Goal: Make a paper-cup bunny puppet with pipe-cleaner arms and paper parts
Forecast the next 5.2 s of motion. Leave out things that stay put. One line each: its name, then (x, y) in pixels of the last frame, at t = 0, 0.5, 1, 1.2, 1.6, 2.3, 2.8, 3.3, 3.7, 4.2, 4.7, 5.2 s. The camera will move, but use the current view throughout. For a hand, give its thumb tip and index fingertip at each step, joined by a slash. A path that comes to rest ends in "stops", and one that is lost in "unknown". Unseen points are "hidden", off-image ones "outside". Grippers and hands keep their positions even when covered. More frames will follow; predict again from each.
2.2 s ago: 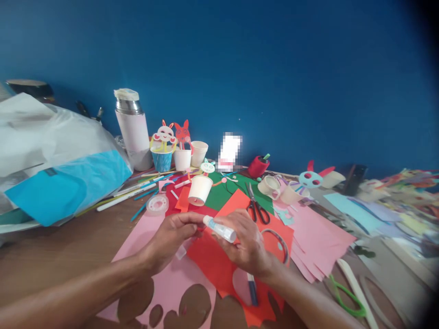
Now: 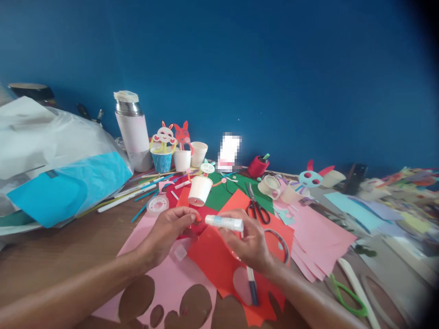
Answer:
white glue stick: (224, 222) (219, 215) (203, 216) (188, 200) (197, 197) (206, 220) (208, 224) (209, 227) (207, 228) (222, 205) (236, 207) (233, 215)
clear glue stick cap: (180, 252) (180, 252) (180, 252) (180, 252) (196, 236) (224, 208) (221, 217) (216, 225) (214, 228) (232, 200) hidden hidden
small red paper circle: (198, 218) (210, 237) (200, 216) (189, 199) (197, 217) (202, 244) (204, 246) (204, 248) (206, 250) (201, 231) (199, 217) (203, 226)
left hand: (198, 216)/(200, 220) (210, 233)/(212, 241) (199, 213)/(201, 218) (188, 198)/(190, 202) (195, 213)/(197, 218) (204, 239)/(204, 249) (204, 244)/(206, 253) (202, 243)/(206, 253) (205, 244)/(207, 255) (203, 224)/(203, 230) (200, 216)/(199, 218) (204, 222)/(203, 226)
right hand: (222, 229)/(221, 218) (221, 219)/(215, 221) (213, 230)/(210, 216) (198, 248)/(189, 235) (186, 267)/(182, 257) (227, 216)/(219, 204) (222, 221)/(214, 213) (216, 231)/(209, 221) (213, 231)/(209, 226) (236, 198)/(233, 195) (242, 197)/(237, 194) (213, 231)/(205, 231)

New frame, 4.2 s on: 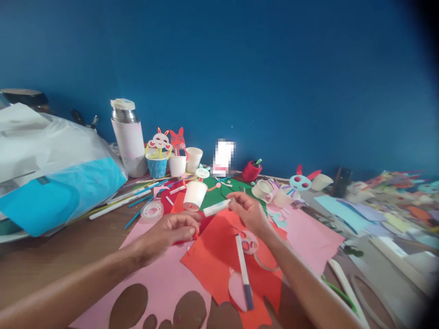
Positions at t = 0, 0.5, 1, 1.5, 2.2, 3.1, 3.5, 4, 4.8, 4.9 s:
white glue stick: (216, 208) (230, 211) (225, 219) stops
small red paper circle: (195, 235) (194, 221) (198, 230) (206, 226) (222, 194) (212, 187) (213, 192) (200, 206) (213, 189) (213, 189)
paper-cup bunny puppet: (195, 195) (195, 195) (195, 195) (195, 195) (195, 195) (200, 195) (199, 205) (181, 210) stops
left hand: (198, 228)/(197, 234) (195, 221)/(194, 222) (198, 227)/(198, 231) (201, 227)/(205, 232) (189, 202)/(186, 196) (189, 202)/(189, 200) (192, 205)/(196, 200) (185, 202)/(185, 197) (187, 200)/(188, 200) (188, 201)/(189, 200)
right hand: (230, 202)/(227, 199) (236, 201)/(232, 199) (208, 235)/(199, 235) (209, 225)/(207, 228) (226, 191)/(225, 193) (214, 183)/(214, 188) (216, 191)/(214, 192) (203, 204)/(201, 206) (218, 189)/(216, 189) (217, 189)/(215, 190)

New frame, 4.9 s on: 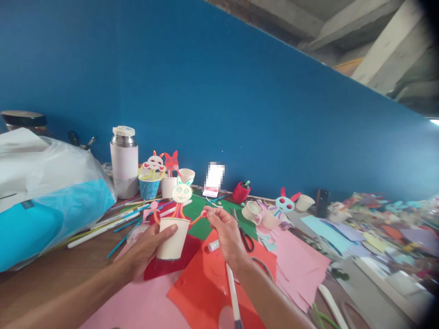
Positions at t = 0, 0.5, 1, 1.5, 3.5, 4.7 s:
small red paper circle: (205, 212) (210, 209) (218, 211) (215, 211) (206, 225) (206, 224)
right hand: (209, 212)/(207, 213) (219, 205)/(218, 210) (219, 208)/(215, 204) (217, 210)/(215, 210) (209, 226)/(206, 227) (209, 225)/(208, 227)

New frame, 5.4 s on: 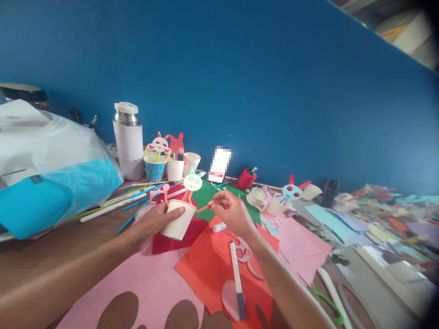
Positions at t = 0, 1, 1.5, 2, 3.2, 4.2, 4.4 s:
right hand: (214, 203)/(214, 202) (209, 202)/(210, 205) (211, 199)/(208, 199) (217, 193)/(209, 201) (210, 199)/(208, 200) (214, 196)/(208, 199) (220, 193)/(210, 199)

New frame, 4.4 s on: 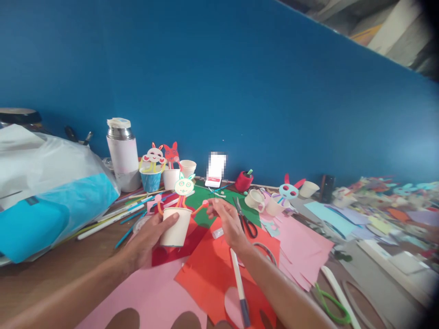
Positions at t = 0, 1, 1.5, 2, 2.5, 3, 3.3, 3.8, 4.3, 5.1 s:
left hand: (182, 215)/(182, 215) (186, 221)/(181, 217) stops
right hand: (215, 200)/(206, 206) (209, 207)/(209, 213) (209, 207)/(210, 213) (207, 206)/(205, 206) (215, 202)/(206, 206) (209, 205)/(208, 210) (210, 206)/(209, 212) (210, 205)/(208, 210) (217, 202)/(210, 207) (210, 205)/(207, 208)

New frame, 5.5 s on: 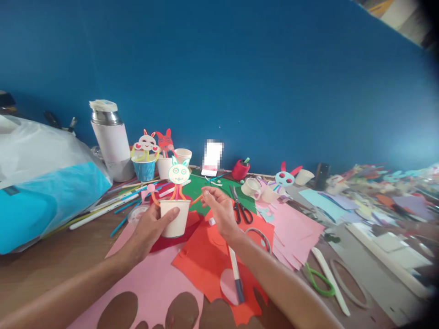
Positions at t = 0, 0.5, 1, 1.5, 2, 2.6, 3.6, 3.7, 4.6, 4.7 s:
small red paper circle: (204, 193) (204, 190) (203, 191) (205, 190) (207, 193) hidden hidden hidden (197, 197) (195, 198)
paper-cup bunny puppet: (174, 218) (172, 215) (172, 215) (171, 213) (169, 209) (165, 204) (167, 204) (168, 203) (171, 195) (171, 195)
right hand: (206, 191)/(203, 191) (209, 189)/(203, 193) (207, 192)/(205, 192) (211, 189)/(209, 188) (209, 191)/(209, 192) (212, 203)/(208, 204) (206, 202)/(208, 205) (205, 198)/(203, 199) (199, 195)/(197, 199) (198, 197)/(196, 200)

